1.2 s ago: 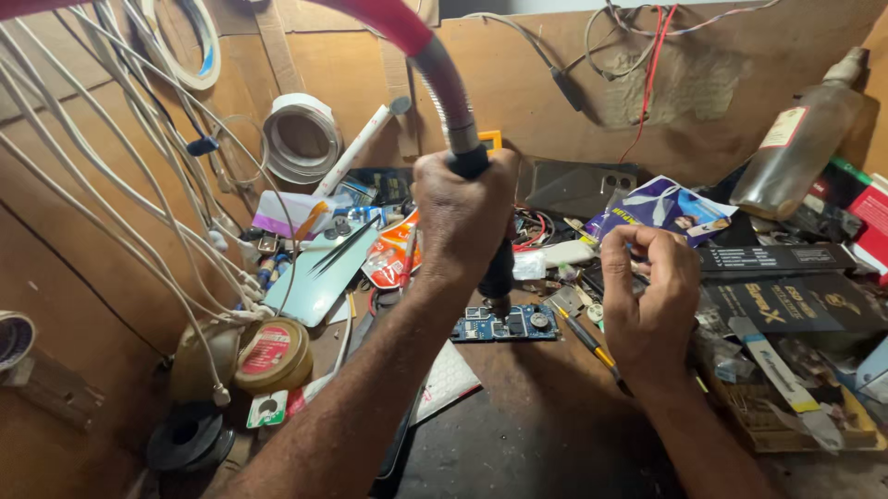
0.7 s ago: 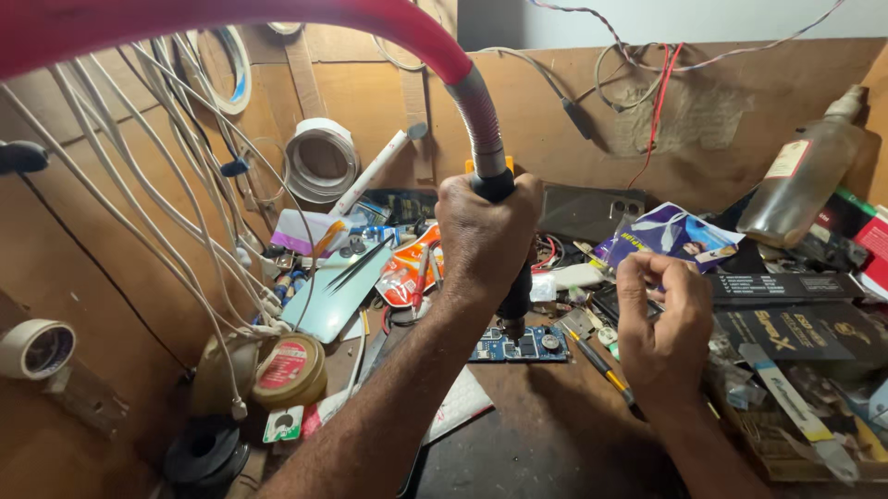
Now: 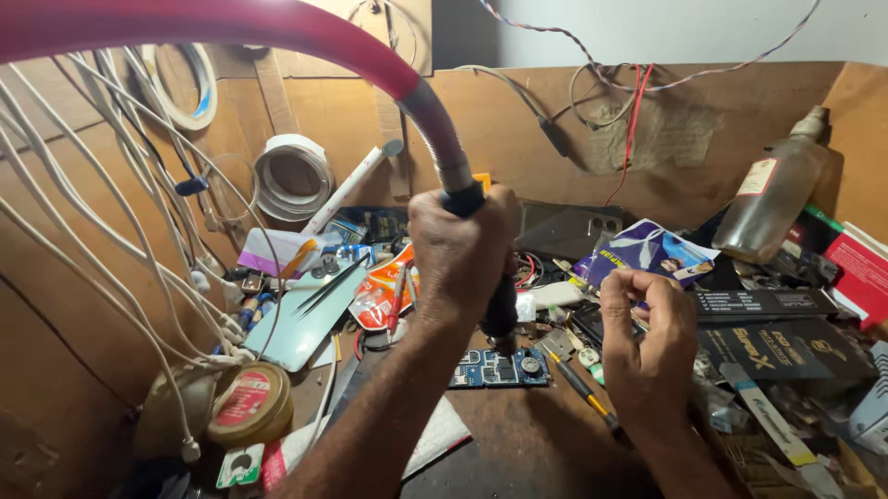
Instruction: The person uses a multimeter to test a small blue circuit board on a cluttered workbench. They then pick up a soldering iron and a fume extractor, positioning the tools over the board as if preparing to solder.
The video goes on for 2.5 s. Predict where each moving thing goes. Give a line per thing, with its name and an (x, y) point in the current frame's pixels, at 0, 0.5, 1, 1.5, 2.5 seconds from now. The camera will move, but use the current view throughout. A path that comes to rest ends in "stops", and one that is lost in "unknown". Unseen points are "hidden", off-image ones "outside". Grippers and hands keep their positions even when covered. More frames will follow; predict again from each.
black hot air gun with red hose: (480, 252) (479, 258) (460, 250) (477, 249) (482, 259)

